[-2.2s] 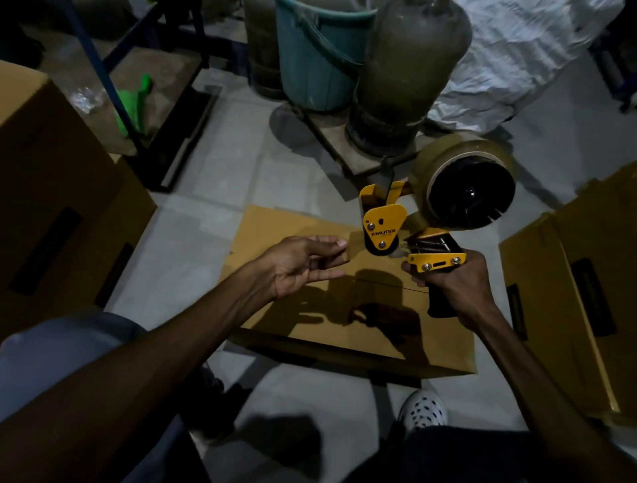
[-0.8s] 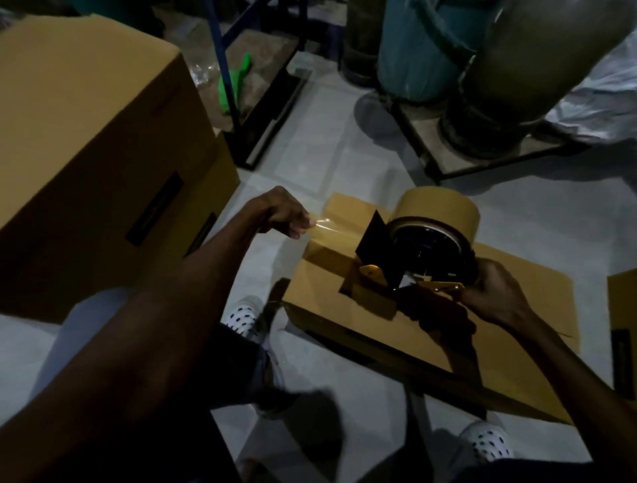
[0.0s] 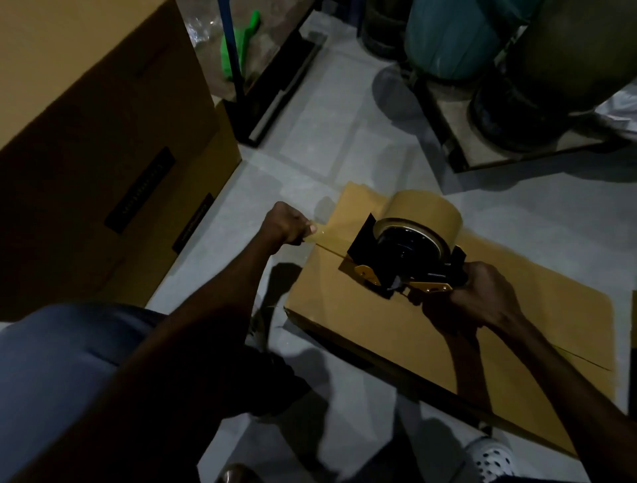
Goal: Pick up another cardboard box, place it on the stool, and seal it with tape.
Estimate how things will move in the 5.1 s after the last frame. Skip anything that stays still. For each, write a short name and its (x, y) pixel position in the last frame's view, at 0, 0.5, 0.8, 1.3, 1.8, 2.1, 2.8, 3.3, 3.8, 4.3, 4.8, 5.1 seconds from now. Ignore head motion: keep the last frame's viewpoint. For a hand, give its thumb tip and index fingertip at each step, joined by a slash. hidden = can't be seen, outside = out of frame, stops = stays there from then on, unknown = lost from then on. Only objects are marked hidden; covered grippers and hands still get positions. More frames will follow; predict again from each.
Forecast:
yellow and black tape dispenser with brown tape roll: (410, 249) (407, 256) (407, 259) (406, 261) (433, 278) (497, 314) (546, 329) (488, 308) (460, 297) (446, 286) (433, 297) (474, 315)
oblong brown cardboard box: (448, 317) (448, 317) (448, 317) (448, 317) (448, 317) (448, 317) (454, 315) (390, 292) (368, 288) stops
left hand: (316, 230)/(309, 231) (316, 227)/(294, 214) (334, 234)/(321, 262) (332, 256)/(329, 255) (330, 264)/(309, 274) (333, 265)/(300, 268) (341, 245)/(323, 243) (321, 222)/(285, 196) (362, 273)/(357, 242) (362, 275)/(356, 243) (358, 276)/(353, 251) (358, 274)/(353, 250)
right hand: (441, 290)/(445, 289) (423, 299)/(430, 296) (422, 298)/(429, 294) (420, 299)/(428, 297) (455, 318)/(459, 317) (521, 357)/(533, 361) (553, 372)/(564, 373) (481, 360)/(493, 359) (465, 349)/(473, 353) (473, 334)/(485, 334) (463, 343)/(467, 340) (499, 365)/(512, 360)

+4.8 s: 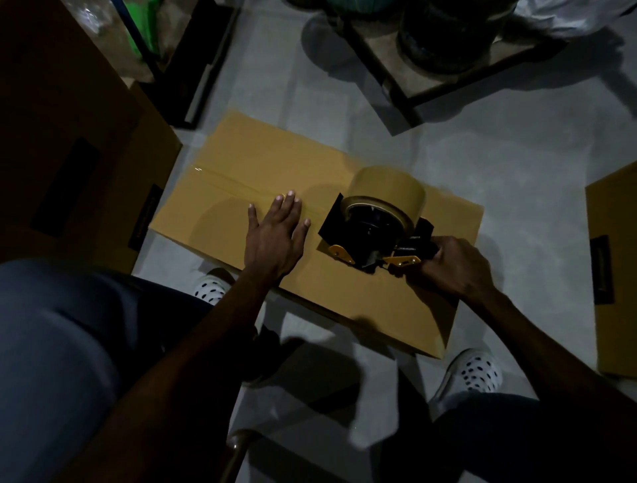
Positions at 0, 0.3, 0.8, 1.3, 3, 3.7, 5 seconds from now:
yellow and black tape dispenser with brown tape roll: (378, 224) (418, 231) (453, 250) (452, 254) hidden (502, 302) (531, 204)
oblong brown cardboard box: (317, 231) (317, 231) (317, 231) (317, 231) (317, 231) (317, 231) (356, 184)
left hand: (303, 222)/(296, 201) (304, 220)/(296, 200) (370, 253)/(373, 228) (384, 263)/(393, 237) (455, 274)/(459, 245) (473, 292)/(459, 245) (318, 258)/(349, 247)
right hand: (412, 259)/(416, 257) (447, 270)/(457, 263) (487, 296)/(503, 296) (483, 294)/(504, 299) unknown

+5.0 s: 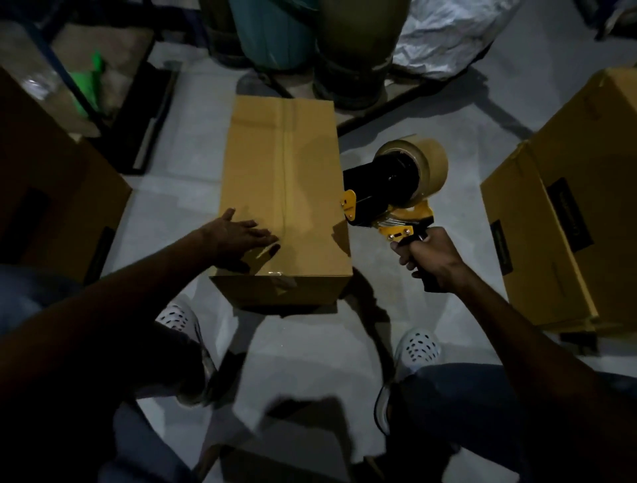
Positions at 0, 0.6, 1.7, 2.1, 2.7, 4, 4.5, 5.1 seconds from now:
yellow and black tape dispenser with brown tape roll: (400, 191) (364, 180) (354, 183) (358, 178) (355, 184) (294, 252) (301, 262) (293, 262)
oblong brown cardboard box: (285, 197) (274, 189) stops
left hand: (258, 257)/(283, 246) (282, 211)/(285, 197) (283, 221)/(288, 233) (284, 221)/(298, 242) (274, 227)/(277, 225) (196, 275)/(194, 282) (197, 270)/(180, 259) (209, 279)/(201, 274)
right hand: (394, 245)/(396, 249) (360, 241)/(352, 240) (350, 242)/(341, 241) (352, 237)/(343, 236) (354, 240)/(347, 237) (333, 281)/(328, 274) (326, 284)/(325, 284) (318, 287)/(318, 284)

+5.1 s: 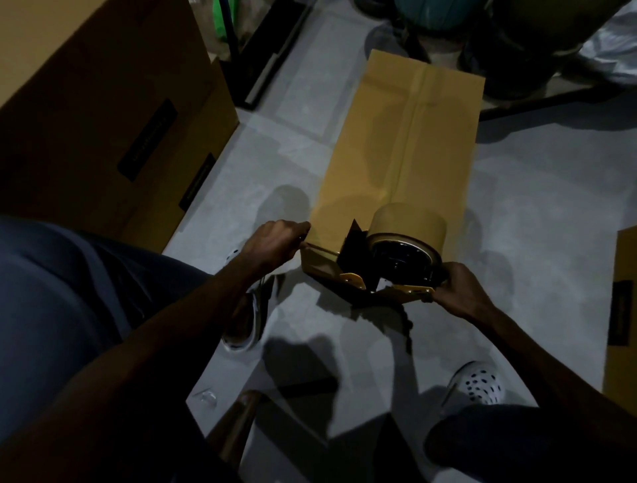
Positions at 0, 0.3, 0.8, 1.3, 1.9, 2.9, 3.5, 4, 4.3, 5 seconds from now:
yellow and black tape dispenser with brown tape roll: (398, 257) (366, 241) (424, 267) (438, 284) (408, 275) (460, 291) (501, 322) (444, 308) (468, 311) (491, 251)
oblong brown cardboard box: (401, 169) (391, 162) (390, 170) (390, 170) (381, 169) (392, 171) stops
left hand: (304, 243)/(298, 236) (293, 231)/(295, 206) (293, 231)/(295, 208) (346, 257)/(344, 216) (321, 245)/(331, 210) (399, 279)/(405, 233) (400, 279)/(401, 233) (403, 279)/(402, 231) (401, 279)/(402, 230) (339, 212)/(305, 182)
right hand: (417, 293)/(420, 291) (399, 281)/(402, 279) (442, 308)/(459, 313) (456, 328)/(468, 326) (425, 311)/(434, 303) (495, 346)/(494, 349) (504, 355)/(510, 354) (473, 325)/(483, 316) (498, 349)/(510, 341) (450, 293)/(447, 291)

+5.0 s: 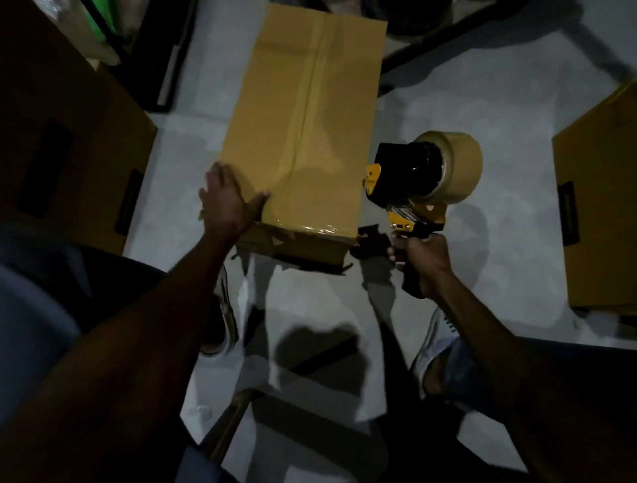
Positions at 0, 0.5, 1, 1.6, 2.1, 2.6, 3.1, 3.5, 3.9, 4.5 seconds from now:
yellow and black tape dispenser with brown tape roll: (420, 187) (396, 174) (452, 160) (435, 171) (403, 186) (435, 153) (477, 195) (419, 207) (426, 198) (406, 118)
oblong brown cardboard box: (303, 134) (301, 137) (326, 170) (361, 182) (375, 171) (382, 164) (416, 200) (418, 195) (420, 189) (364, 156)
left hand: (267, 191)/(225, 169) (260, 194)/(214, 179) (337, 251)/(278, 215) (351, 219)/(321, 186) (283, 147)/(260, 107) (287, 177)/(255, 144) (329, 261)/(305, 242) (327, 201)/(295, 177) (325, 182)/(297, 145) (320, 211)/(278, 170)
right hand: (393, 239)/(391, 238) (357, 224)/(361, 217) (424, 217)/(428, 208) (389, 224)/(393, 219) (364, 231)/(367, 227) (396, 202)/(408, 194) (419, 236)/(435, 227) (380, 246)/(403, 246) (378, 231)/(399, 227) (398, 170)/(407, 168)

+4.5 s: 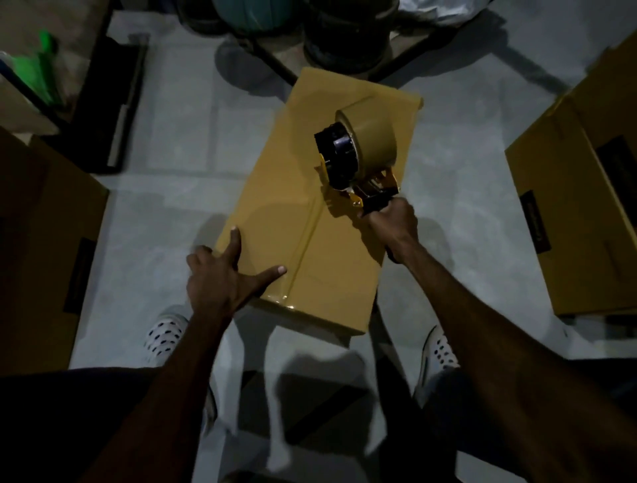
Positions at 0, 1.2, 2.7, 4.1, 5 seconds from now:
yellow and black tape dispenser with brown tape roll: (358, 159) (400, 145) (433, 128) (461, 110) (445, 208)
oblong brown cardboard box: (320, 204) (334, 225) stops
left hand: (283, 267)/(234, 229) (328, 230)/(353, 239) (316, 192)/(308, 195) (316, 199)/(321, 189) (229, 247)/(208, 214)
right hand: (360, 212)/(369, 208) (366, 243)/(351, 238) (385, 221)/(361, 219) (421, 227)/(403, 231) (446, 294)/(451, 283)

